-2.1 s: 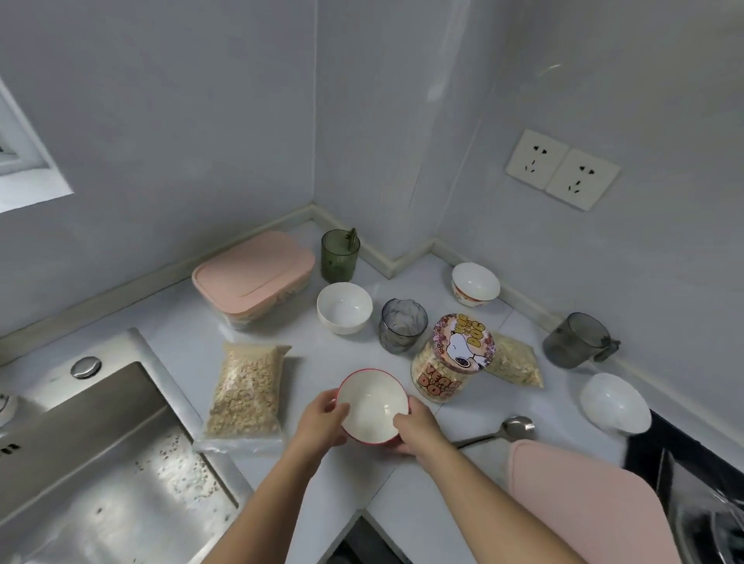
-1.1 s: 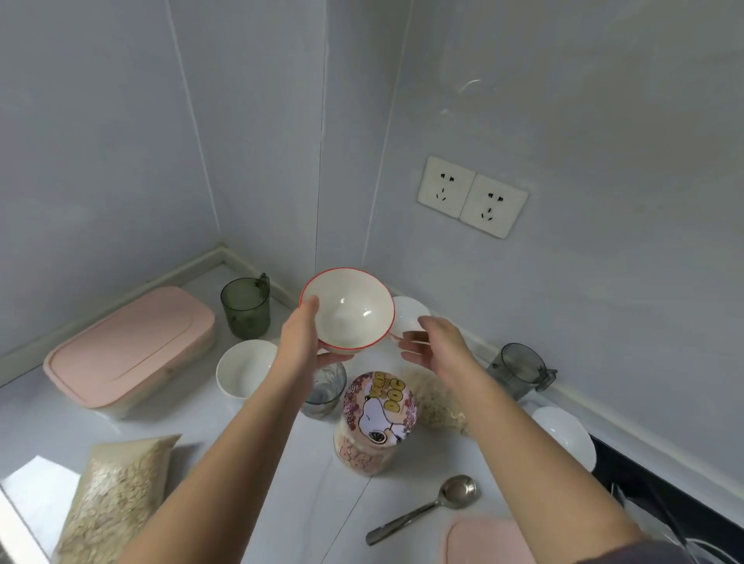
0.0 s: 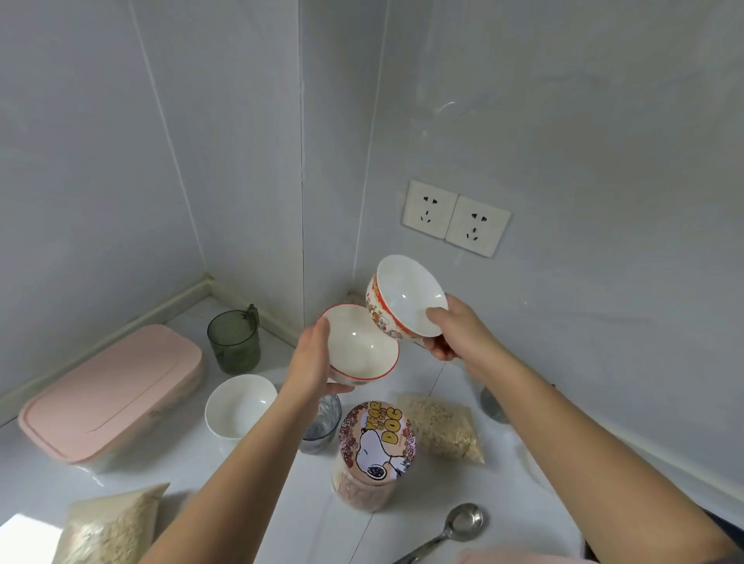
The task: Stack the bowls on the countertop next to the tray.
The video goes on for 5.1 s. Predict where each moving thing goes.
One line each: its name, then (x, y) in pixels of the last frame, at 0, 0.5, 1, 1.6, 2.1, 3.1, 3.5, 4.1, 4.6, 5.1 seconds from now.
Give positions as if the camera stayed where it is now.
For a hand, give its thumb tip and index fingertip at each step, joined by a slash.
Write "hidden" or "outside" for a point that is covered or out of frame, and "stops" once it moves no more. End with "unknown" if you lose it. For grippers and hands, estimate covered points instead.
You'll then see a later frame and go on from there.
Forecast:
red-rimmed bowl: (357, 345) (339, 416) outside outside hidden hidden hidden hidden hidden outside
white bowl with orange pattern: (406, 299) (374, 357) (313, 455) outside hidden hidden hidden hidden hidden outside
left hand: (321, 320)/(324, 326) (325, 343)/(334, 341) (238, 483)/(274, 474) unknown
right hand: (434, 316)/(419, 308) (407, 364)/(401, 362) (334, 485)/(315, 478) outside unknown

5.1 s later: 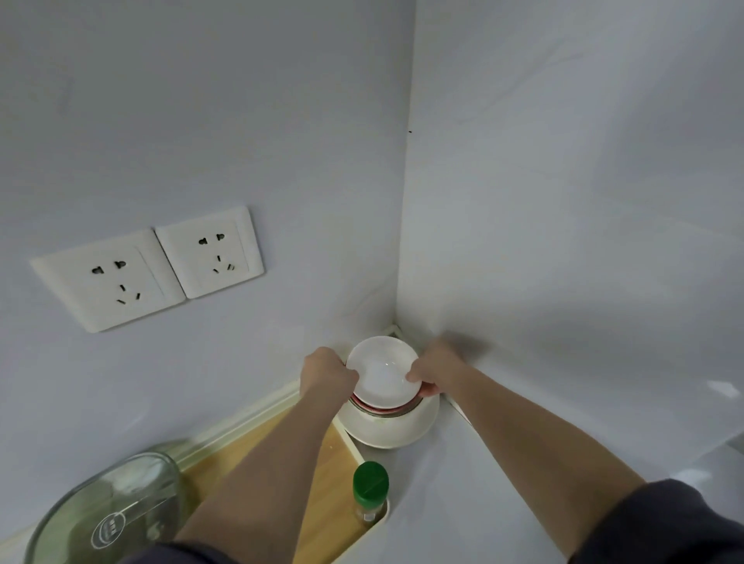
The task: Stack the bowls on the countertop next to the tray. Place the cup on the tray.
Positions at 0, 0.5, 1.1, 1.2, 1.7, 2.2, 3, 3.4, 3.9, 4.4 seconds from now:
left hand: (344, 379)/(351, 382) (340, 381)/(345, 380) (307, 389)/(311, 396) (293, 428)/(303, 434) outside unknown
right hand: (407, 380)/(412, 374) (412, 382)/(417, 378) (403, 369)/(408, 355) (391, 389)/(387, 377) outside unknown

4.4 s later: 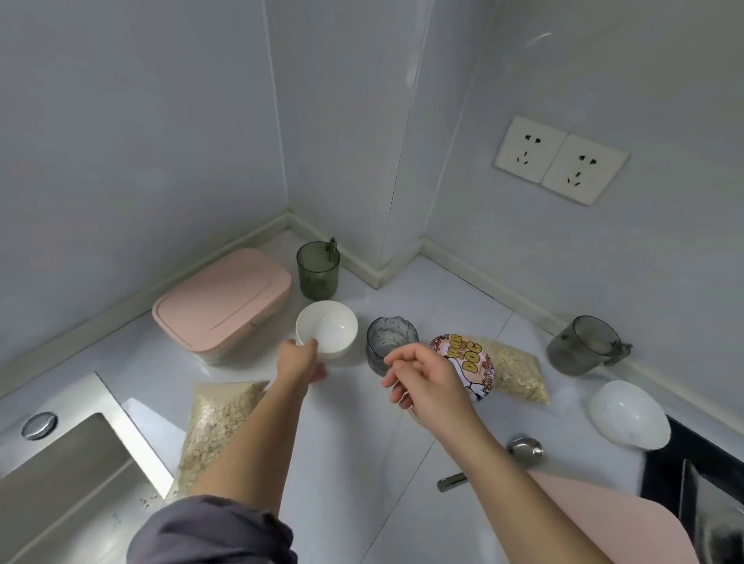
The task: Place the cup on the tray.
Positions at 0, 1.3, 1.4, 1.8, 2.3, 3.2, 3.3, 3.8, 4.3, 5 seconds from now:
plain white bowl: (327, 329) (584, 407) (576, 423) (559, 449) (574, 466) outside outside outside outside hidden
plain white bowl: (629, 415) (628, 412) (622, 409) (611, 407) (674, 410) (542, 515) (551, 532) outside outside hidden
left hand: (311, 346)/(303, 343) (552, 390)/(570, 388) (547, 406)/(559, 401) (537, 434)/(535, 420) (547, 440)/(549, 431) (497, 473)/(525, 480) (506, 480)/(533, 491) outside outside unknown
right hand: (397, 364)/(385, 363) (669, 430)/(683, 422) (661, 431)/(668, 423) (648, 445)/(642, 423) (737, 433)/(705, 420) (578, 538)/(549, 526) (585, 552)/(557, 529) outside outside unknown

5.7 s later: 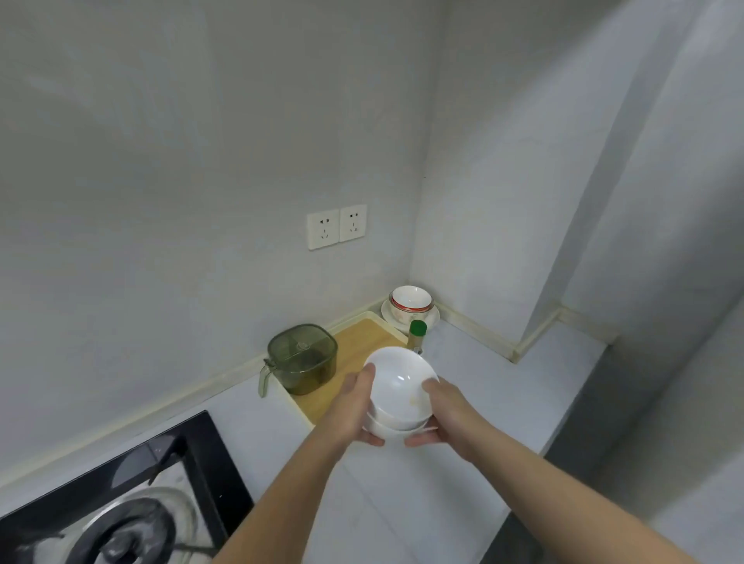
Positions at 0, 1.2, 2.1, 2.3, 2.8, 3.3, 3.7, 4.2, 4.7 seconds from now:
plain white bowl: (395, 431) (415, 299) stops
plain white bowl: (400, 387) (414, 281) stops
left hand: (368, 361)/(370, 369) (396, 282)/(398, 285) (404, 273)/(387, 270) (399, 276)/(391, 271) (346, 348)/(355, 337) unknown
right hand: (425, 383)/(410, 379) (428, 282)/(424, 283) (427, 276)/(431, 269) (426, 279)/(425, 270) (399, 331)/(386, 329) outside unknown

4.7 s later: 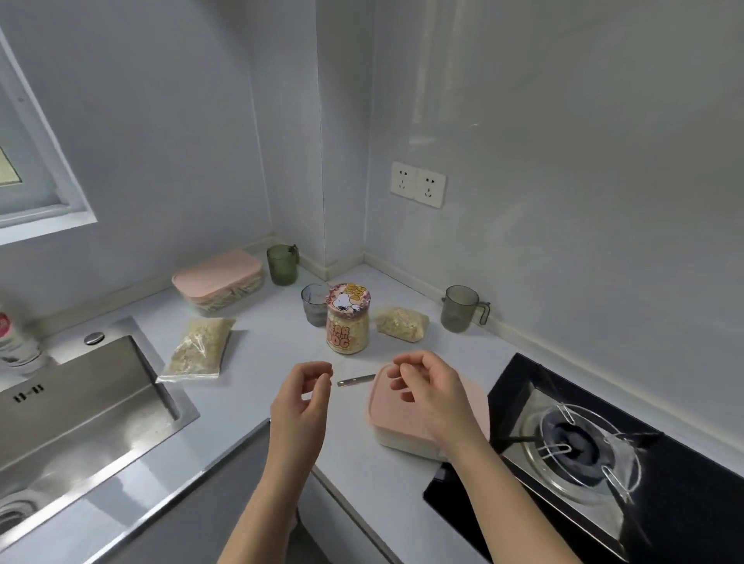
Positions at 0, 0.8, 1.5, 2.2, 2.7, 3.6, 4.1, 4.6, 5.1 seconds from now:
green cup with handle: (282, 264) (282, 264) (291, 261) (361, 256) (386, 258) (497, 420) outside outside hidden
gray cup with handle: (459, 308) (459, 308) (459, 308) (454, 308) (443, 290) (570, 494) outside hidden hidden
left hand: (323, 377)/(334, 370) (290, 263)/(285, 255) (297, 256)/(284, 247) (362, 259)/(362, 233) (390, 260)/(388, 231) (502, 452)/(506, 372) outside unknown
right hand: (405, 368)/(393, 365) (359, 275)/(350, 269) (385, 265)/(379, 259) (448, 302)/(461, 281) (436, 290)/(454, 260) (559, 518)/(605, 445) outside unknown

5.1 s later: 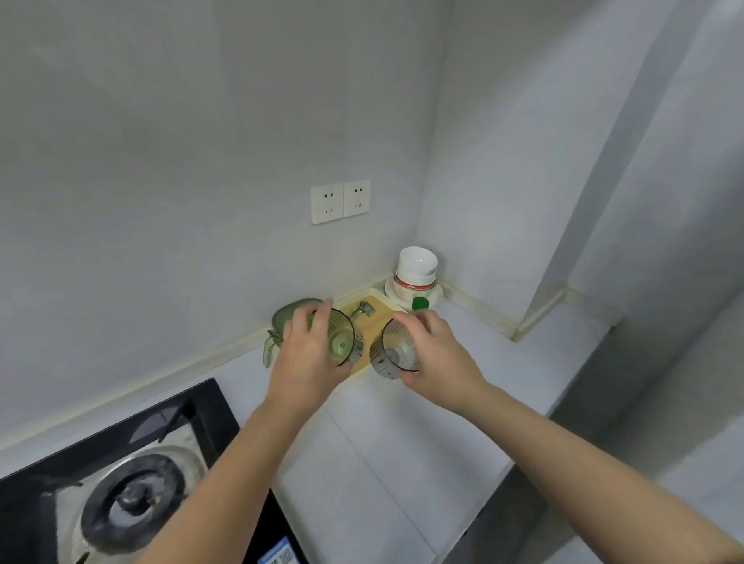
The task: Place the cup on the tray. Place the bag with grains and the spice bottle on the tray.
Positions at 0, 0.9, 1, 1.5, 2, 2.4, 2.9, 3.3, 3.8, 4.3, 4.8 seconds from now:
green cup with handle: (341, 338) (357, 291) (356, 292) (347, 296) (347, 297) (347, 294) (345, 299) (345, 299) (345, 299) (345, 299) hidden
gray cup with handle: (394, 349) (385, 290) (383, 292) (368, 288) (366, 289) (366, 288) (371, 287) (371, 287) (371, 287) (371, 287) hidden
left hand: (355, 359)/(329, 298) (363, 301)/(351, 275) (362, 302)/(349, 276) (356, 298)/(340, 277) (355, 302)/(335, 278) (355, 302)/(334, 273) (360, 291)/(337, 271) (337, 318)/(326, 297) (273, 441)/(261, 414) outside unknown
right hand: (401, 367)/(395, 310) (388, 297)/(378, 268) (388, 298)/(375, 271) (372, 294)/(360, 269) (368, 293)/(360, 269) (369, 292)/(359, 264) (369, 278)/(365, 251) (360, 298)/(358, 272) (306, 385)/(299, 361) outside unknown

